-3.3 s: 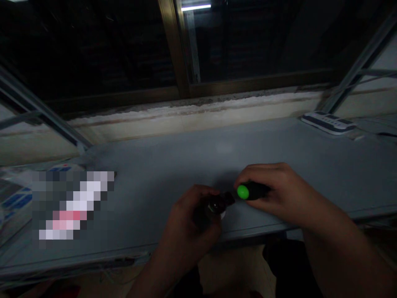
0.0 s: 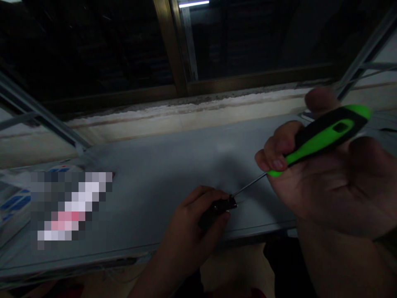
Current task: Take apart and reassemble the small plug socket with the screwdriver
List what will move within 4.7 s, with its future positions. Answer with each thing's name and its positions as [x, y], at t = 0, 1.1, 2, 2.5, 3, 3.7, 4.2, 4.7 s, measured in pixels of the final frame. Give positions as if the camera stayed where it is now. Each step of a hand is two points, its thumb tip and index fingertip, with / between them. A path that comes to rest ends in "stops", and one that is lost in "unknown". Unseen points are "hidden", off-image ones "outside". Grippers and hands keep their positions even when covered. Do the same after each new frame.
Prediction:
green and black screwdriver: [295, 158] hidden [226, 150] [226, 147] [226, 152] [232, 156] [230, 154] [226, 155]

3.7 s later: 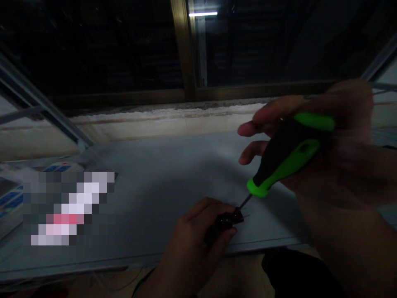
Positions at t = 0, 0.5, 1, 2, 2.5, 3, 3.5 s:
green and black screwdriver: [268, 173] [266, 171] [264, 172] [262, 172] [258, 172] [264, 167] [254, 139]
small dark plug socket with white end: [225, 223] [225, 223] [225, 223] [225, 222] [225, 222] [225, 222] [212, 201]
left hand: [230, 229]/[239, 214] [229, 230]/[238, 214] [229, 230]/[238, 214] [231, 230]/[237, 215] [231, 229]/[237, 214] [231, 230]/[236, 213] [217, 207]/[208, 202]

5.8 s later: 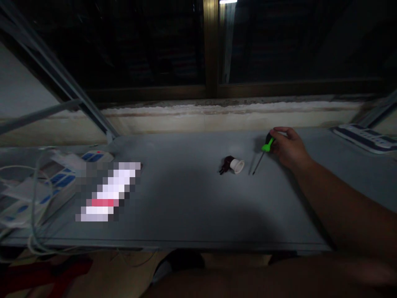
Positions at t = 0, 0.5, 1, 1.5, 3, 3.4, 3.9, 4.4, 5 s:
green and black screwdriver: [265, 149] [268, 138] [267, 138] [271, 132] [286, 148] [290, 154] [292, 161] stops
small dark plug socket with white end: [231, 165] [232, 164] [228, 175] [233, 182] [233, 200] [235, 202] stops
right hand: [270, 131]/[275, 129] [278, 126]/[275, 131] [275, 125]/[273, 132] [276, 121]/[279, 123] [277, 152]/[339, 94] [284, 169]/[347, 106] [326, 154]/[352, 112] [343, 125]/[361, 118] [359, 98]/[351, 134]

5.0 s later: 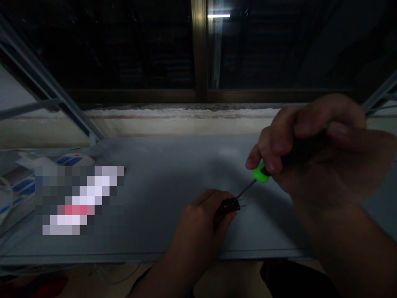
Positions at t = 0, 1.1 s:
right hand: [321, 105]/[316, 141] [331, 81]/[319, 111]

